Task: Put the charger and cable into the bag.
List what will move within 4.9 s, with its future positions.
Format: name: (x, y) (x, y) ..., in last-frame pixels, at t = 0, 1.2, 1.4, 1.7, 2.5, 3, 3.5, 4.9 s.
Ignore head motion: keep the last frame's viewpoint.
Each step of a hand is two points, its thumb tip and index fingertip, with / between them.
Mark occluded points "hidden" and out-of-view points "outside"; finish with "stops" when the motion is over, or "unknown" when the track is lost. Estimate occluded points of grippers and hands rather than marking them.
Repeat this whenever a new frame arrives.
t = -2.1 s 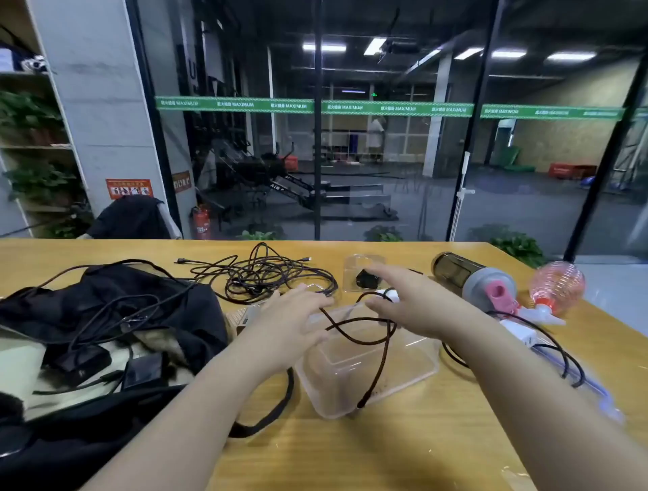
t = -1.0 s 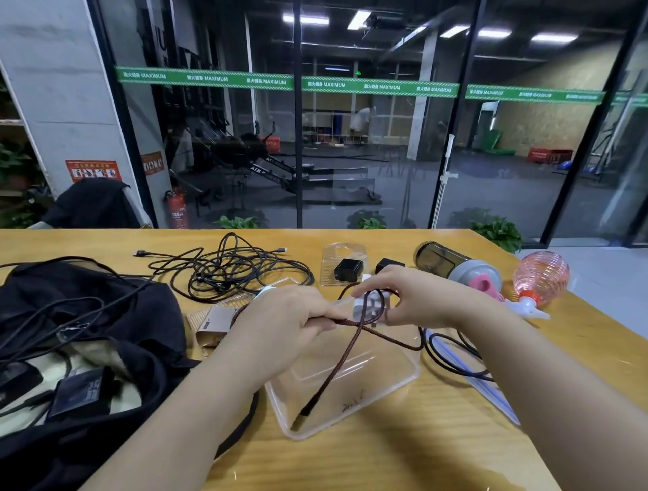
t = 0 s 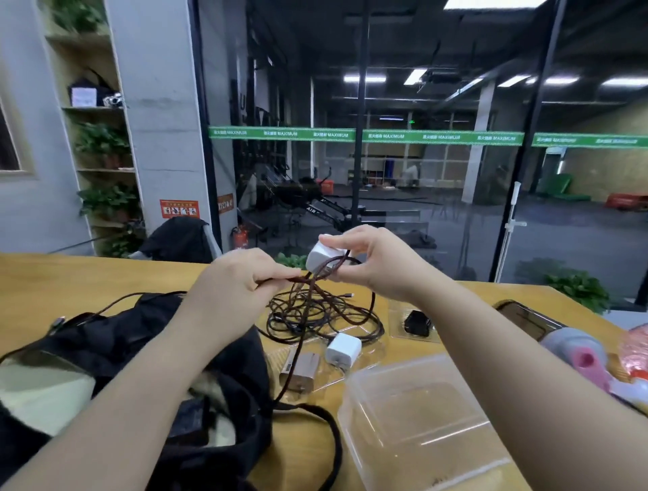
white charger with dark red cable: (324, 259) (117, 420) (100, 429) (116, 419) (130, 416) (123, 407) (84, 431) (84, 431)
black bag with beige lining: (142, 395) (142, 395) (142, 395) (142, 395) (102, 437) (100, 438) (109, 433) (117, 437)
single black cable: (132, 295) (132, 295) (132, 295) (132, 295) (132, 295) (132, 295) (194, 301) (163, 262)
left hand: (283, 284)/(303, 271) (134, 395)/(134, 398) (155, 379)/(164, 349) (173, 435)/(190, 364) (183, 432)/(197, 386) (178, 410)/(187, 399) (206, 300)/(205, 305) (97, 303)/(111, 308)
right hand: (321, 270)/(315, 237) (175, 421)/(160, 399) (173, 420)/(155, 355) (186, 402)/(180, 351) (219, 382)/(223, 369) (249, 307)/(252, 328) (244, 308)/(243, 314) (235, 274)/(223, 276)

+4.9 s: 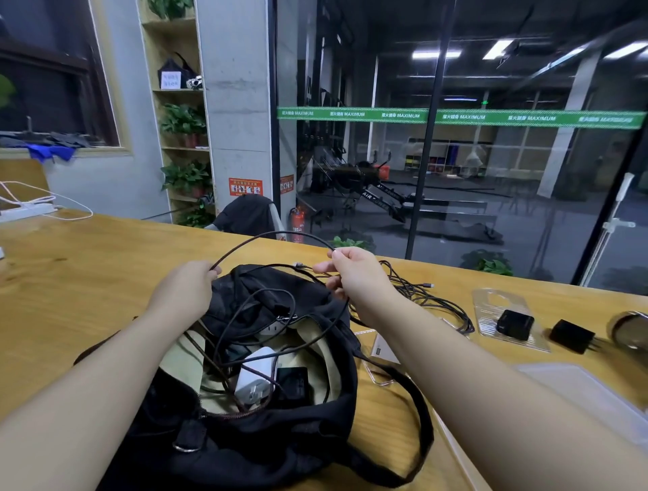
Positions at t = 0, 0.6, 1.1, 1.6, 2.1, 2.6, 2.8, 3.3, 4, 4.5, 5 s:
black bag with beige lining: (233, 390) (233, 390) (233, 390) (227, 391) (225, 385) (215, 388) (213, 385) (212, 385) (215, 378) (228, 368) (228, 368)
single black cable: (275, 233) (277, 208) (273, 266) (265, 326) (242, 346) (250, 348) hidden hidden hidden hidden hidden
left hand: (207, 266)/(216, 273) (268, 215)/(276, 202) (235, 280)/(239, 281) (205, 334)/(202, 317) (206, 255)/(203, 271) (270, 305)/(272, 290) (308, 372)/(298, 298) (292, 349)/(313, 324) (298, 302)/(297, 301) (342, 341)/(344, 297) (297, 325)/(304, 308)
right hand: (337, 251)/(324, 252) (288, 262)/(283, 260) (297, 289)/(287, 298) (298, 316)/(287, 323) (286, 330)/(283, 335) (287, 308)/(289, 323) (304, 308)/(291, 318) (340, 338)/(353, 353) (343, 303)/(331, 304) (398, 319)/(378, 312) (381, 351)/(368, 322)

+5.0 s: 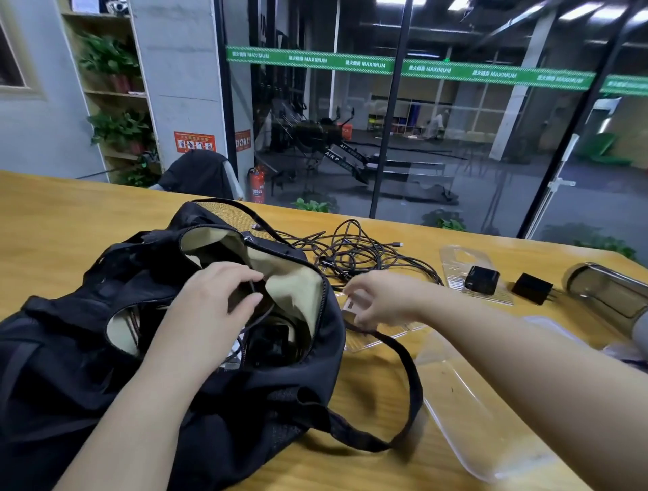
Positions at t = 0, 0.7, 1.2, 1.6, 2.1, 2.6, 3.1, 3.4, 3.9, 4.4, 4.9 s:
rose gold charger: (355, 309) (251, 300) (249, 304) (254, 301) (253, 306) hidden hidden hidden hidden hidden hidden
white charger plug: (410, 305) (410, 305) (410, 305) (396, 299) (366, 265) (269, 305) (272, 317) stops
tangled bundle of black cables: (349, 253) (349, 253) (349, 253) (349, 253) (349, 253) (349, 253) (349, 253) (349, 253) (311, 246) (327, 221) (321, 172)
left hand: (256, 294)/(264, 275) (211, 288)/(202, 259) (279, 304)/(263, 267) (259, 308)/(271, 277) (219, 297)/(250, 274) (233, 286)/(236, 255) (249, 291)/(243, 261) (248, 294)/(244, 265) (247, 295)/(244, 267) (247, 289)/(244, 263) (243, 283)/(237, 254)
right hand: (353, 316)/(338, 286) (247, 319)/(246, 275) (357, 276)/(351, 260) (388, 307)/(380, 283) (353, 270)/(353, 242) (254, 314)/(253, 276) (324, 267)/(339, 232) (325, 286)/(340, 243) (343, 276)/(349, 261) (360, 199)/(362, 199) (338, 152)/(339, 162)

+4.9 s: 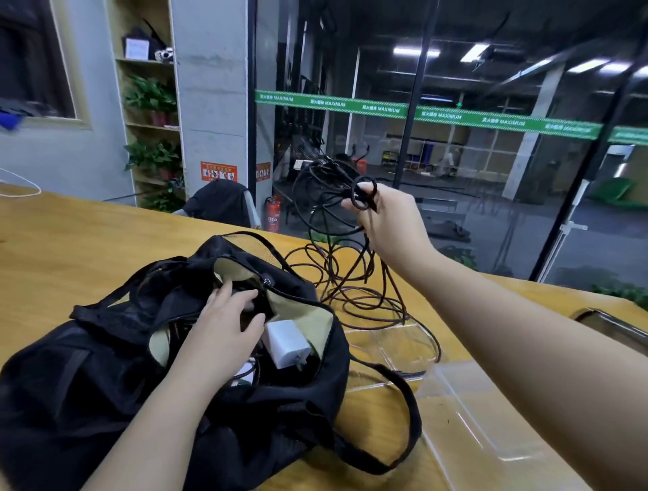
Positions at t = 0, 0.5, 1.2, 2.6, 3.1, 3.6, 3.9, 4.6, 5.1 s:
tangled bundle of black cables: (339, 233) (314, 275) (289, 301) (340, 311) (343, 313) (345, 308) (328, 290) (286, 287) (281, 284)
left hand: (261, 308)/(257, 281) (227, 309)/(229, 269) (155, 288)/(194, 244) unknown
right hand: (352, 198)/(352, 206) (306, 247)/(302, 252) (262, 308)/(253, 309) (378, 374)/(370, 328) (377, 344)/(374, 345) (379, 302)/(375, 304) (363, 267)/(358, 261) (311, 291)/(301, 239) (300, 289)/(297, 273)

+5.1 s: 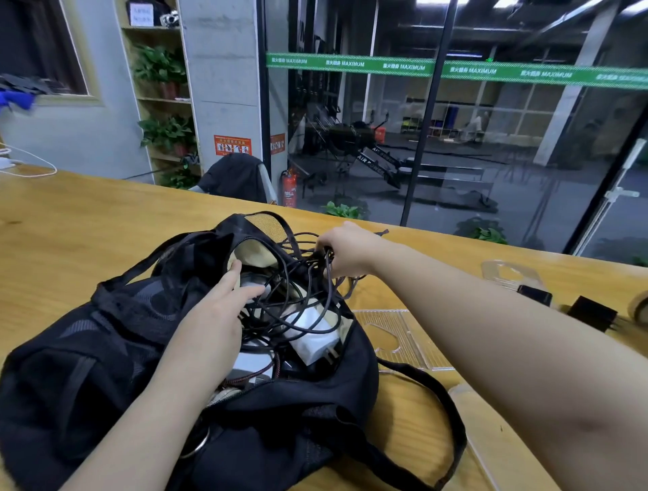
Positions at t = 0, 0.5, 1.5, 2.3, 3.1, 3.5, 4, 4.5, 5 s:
tangled bundle of black cables: (302, 278) (305, 284) (243, 287) (288, 279) (271, 293) (267, 284) (283, 291) (256, 297) (236, 288)
left hand: (219, 313)/(261, 280) (218, 317)/(252, 273) (151, 273)/(174, 238) (302, 306)/(293, 253) (218, 306)/(230, 285) (215, 292)/(216, 264) (248, 266)/(266, 249) (221, 278)/(254, 250) (215, 267)/(228, 240)
right hand: (321, 270)/(317, 252) (356, 251)/(334, 248) (285, 265)/(272, 265) (294, 271)/(286, 244) (323, 269)/(336, 248) (330, 236)/(320, 243) (304, 262)/(297, 241) (367, 250)/(365, 267) (359, 213)/(360, 234)

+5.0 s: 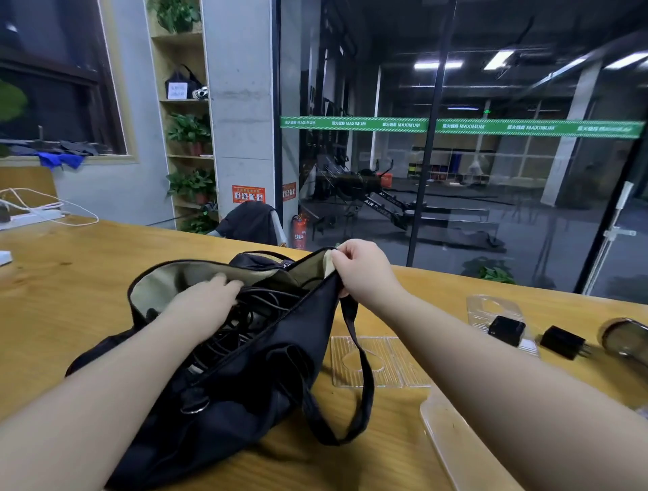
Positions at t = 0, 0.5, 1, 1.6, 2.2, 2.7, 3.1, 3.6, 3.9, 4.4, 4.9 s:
tangled bundle of black cables: (246, 319) (234, 317) (239, 309) (233, 328) stops
black charger plug: (506, 330) (506, 330) (506, 330) (506, 330) (506, 330) (499, 328) (502, 291) (535, 296) (525, 322) (523, 335) (523, 334)
black charger plug: (563, 342) (563, 342) (563, 342) (563, 342) (563, 342) (563, 342) (563, 342) (563, 342) (563, 342) (554, 338) (574, 312)
left hand: (230, 296)/(241, 275) (244, 353)/(258, 302) (274, 332)/(291, 315) (340, 331)/(341, 304) (377, 364)/(385, 326) (380, 365)/(384, 332) (417, 341)/(424, 314) (537, 308)/(541, 262) (527, 329)/(536, 292) (519, 348)/(546, 315) (518, 347)/(545, 314)
right hand: (340, 253)/(340, 268) (334, 261)/(336, 279) (337, 275)/(336, 289) (388, 287)/(377, 293) (510, 317)/(508, 298) (499, 340)/(492, 312) (496, 299)/(493, 265) (521, 304)/(510, 267) (558, 283)/(553, 278) (551, 348)/(557, 326) (572, 319)/(575, 299)

